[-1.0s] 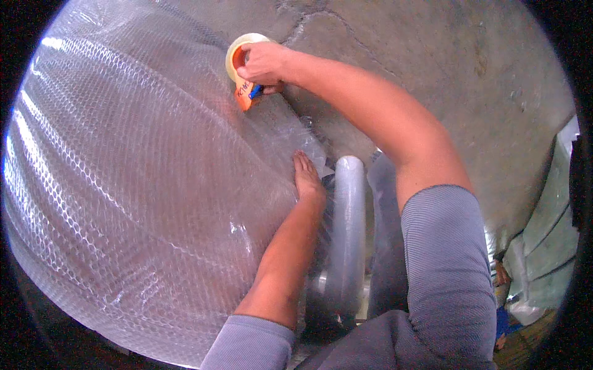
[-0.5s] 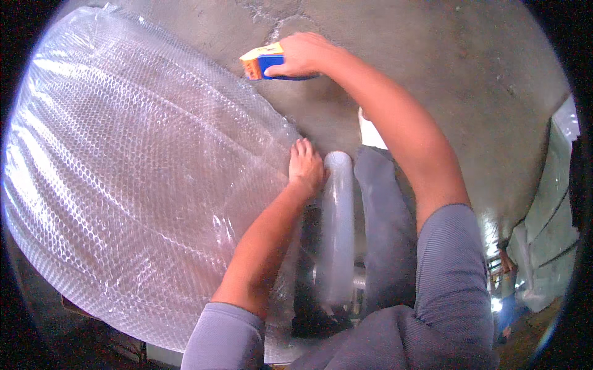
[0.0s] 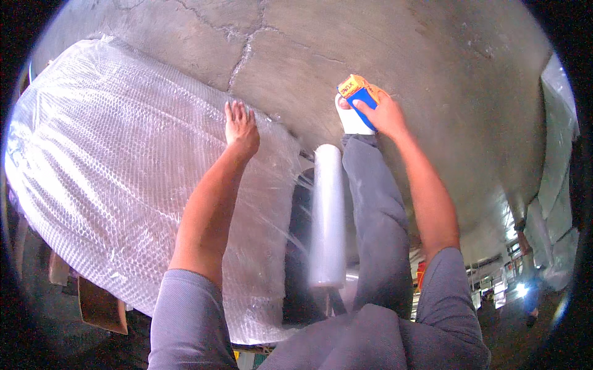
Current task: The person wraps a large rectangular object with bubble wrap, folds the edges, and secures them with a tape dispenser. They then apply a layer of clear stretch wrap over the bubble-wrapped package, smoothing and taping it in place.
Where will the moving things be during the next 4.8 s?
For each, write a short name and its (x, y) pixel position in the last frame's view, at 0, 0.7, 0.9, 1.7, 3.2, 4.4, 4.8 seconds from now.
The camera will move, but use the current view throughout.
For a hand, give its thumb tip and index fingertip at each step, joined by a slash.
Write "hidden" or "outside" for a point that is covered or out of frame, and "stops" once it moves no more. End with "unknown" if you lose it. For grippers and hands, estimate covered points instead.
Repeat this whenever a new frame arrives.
orange and blue tape dispenser: (362, 98) (93, 293) (98, 274) (145, 327) hidden hidden hidden
roll of clear stretch wrap: (327, 215) (327, 215) (327, 215) (317, 221) (256, 220) (213, 233) (202, 224)
right hand: (357, 102)/(370, 90) (124, 316)/(112, 310) (118, 292)/(114, 286) (381, 213)/(381, 211) (315, 175)/(312, 169) (258, 208)/(254, 202) (242, 204)/(238, 199)

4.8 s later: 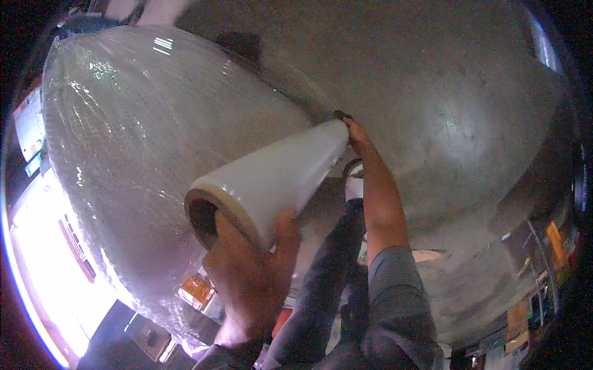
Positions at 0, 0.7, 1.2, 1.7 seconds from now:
roll of clear stretch wrap: (273, 180) (235, 179) (219, 202) (216, 218)
left hand: (283, 222)/(215, 202) (228, 253)/(193, 238) (212, 280)/(185, 274) (214, 295)/(193, 288)
right hand: (345, 120)/(340, 124) (314, 143)/(308, 144) (310, 192)/(309, 185) (299, 226)/(302, 217)

